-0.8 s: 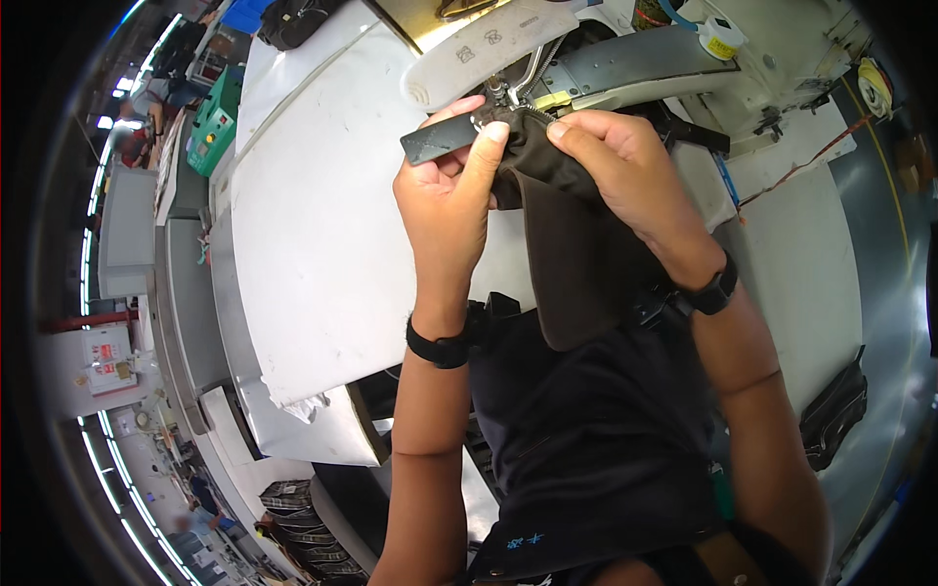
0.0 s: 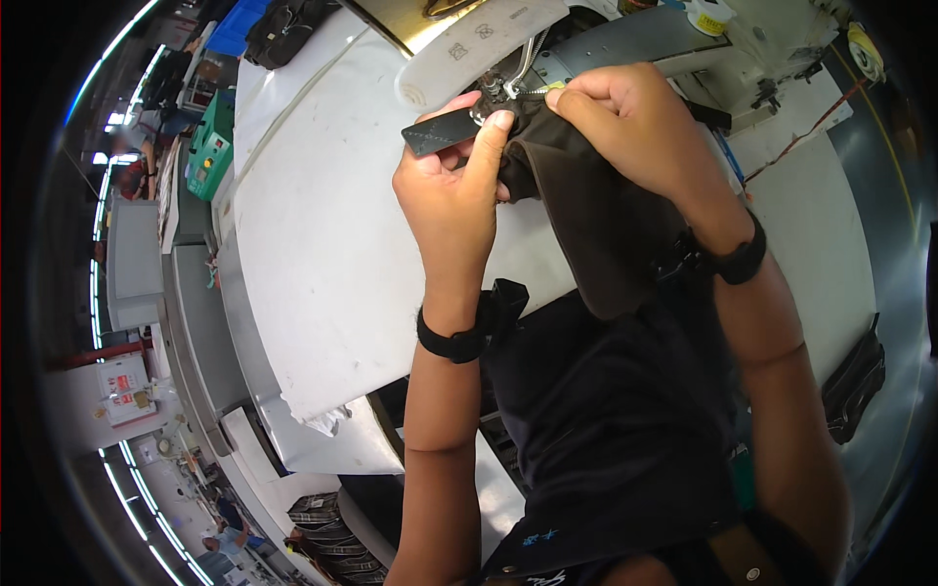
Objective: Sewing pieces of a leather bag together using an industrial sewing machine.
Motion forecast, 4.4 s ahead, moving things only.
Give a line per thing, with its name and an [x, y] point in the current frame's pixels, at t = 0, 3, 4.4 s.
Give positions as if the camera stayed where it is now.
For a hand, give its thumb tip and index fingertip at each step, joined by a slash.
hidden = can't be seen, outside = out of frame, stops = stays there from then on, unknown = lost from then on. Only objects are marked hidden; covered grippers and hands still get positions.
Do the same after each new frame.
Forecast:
dark brown bag with plaid lining: [594, 198] [489, 198] [503, 212]
blue-handled thread snips: [730, 158] [730, 158] [645, 194]
left hand: [507, 116]/[481, 100] [385, 234]/[370, 218] [458, 263]/[429, 247]

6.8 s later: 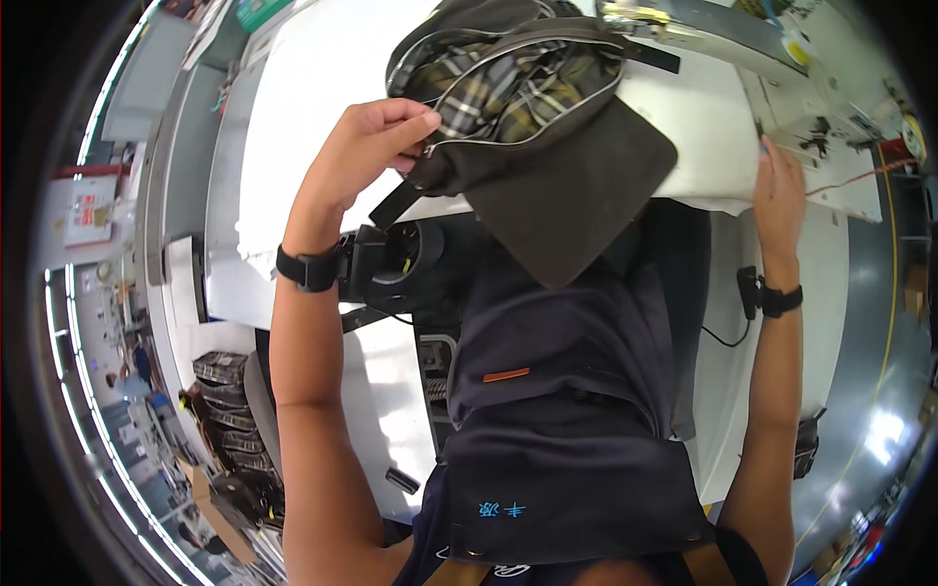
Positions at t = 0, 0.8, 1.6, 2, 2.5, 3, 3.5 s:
dark brown bag with plaid lining: [520, 125] [522, 125] [483, 136] [475, 144] [474, 143] [476, 153] [463, 127]
left hand: [429, 118]/[426, 126] [456, 177]/[459, 159] [365, 186]/[367, 145] [363, 187]/[372, 152] [364, 160]/[371, 144] [394, 155]/[401, 123] [392, 33]/[397, 13]
right hand: [762, 153]/[763, 132] [543, 200]/[528, 175] [604, 118]/[607, 75] [562, 96]/[570, 102] [562, 92]/[581, 122] [554, 298]/[525, 265] [540, 246]/[513, 223]

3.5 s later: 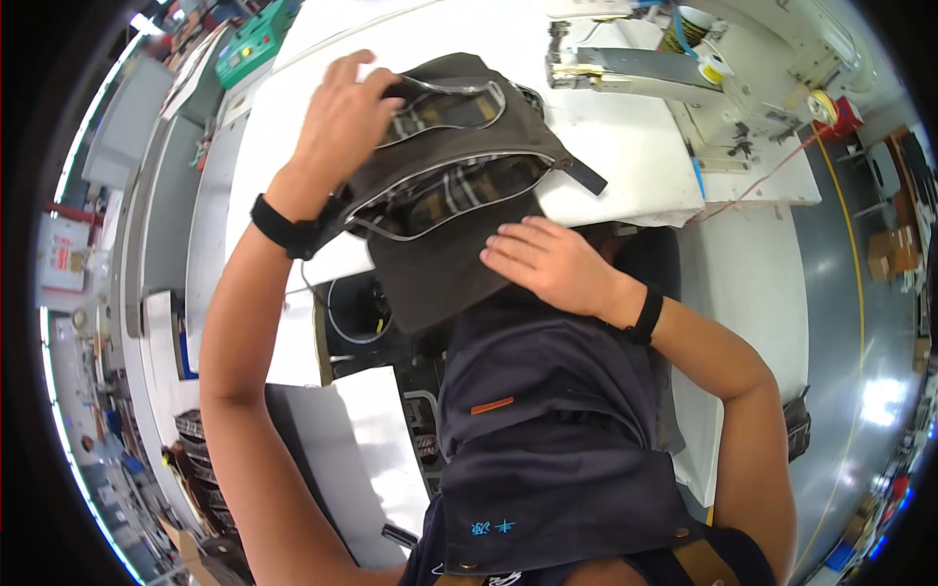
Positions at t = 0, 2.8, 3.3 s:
dark brown bag with plaid lining: [447, 176] outside hidden
left hand: [387, 94]/[391, 76] outside [481, 165]/[470, 98]
right hand: [517, 276]/[492, 258] [587, 181]/[589, 152] [581, 181]/[585, 151]

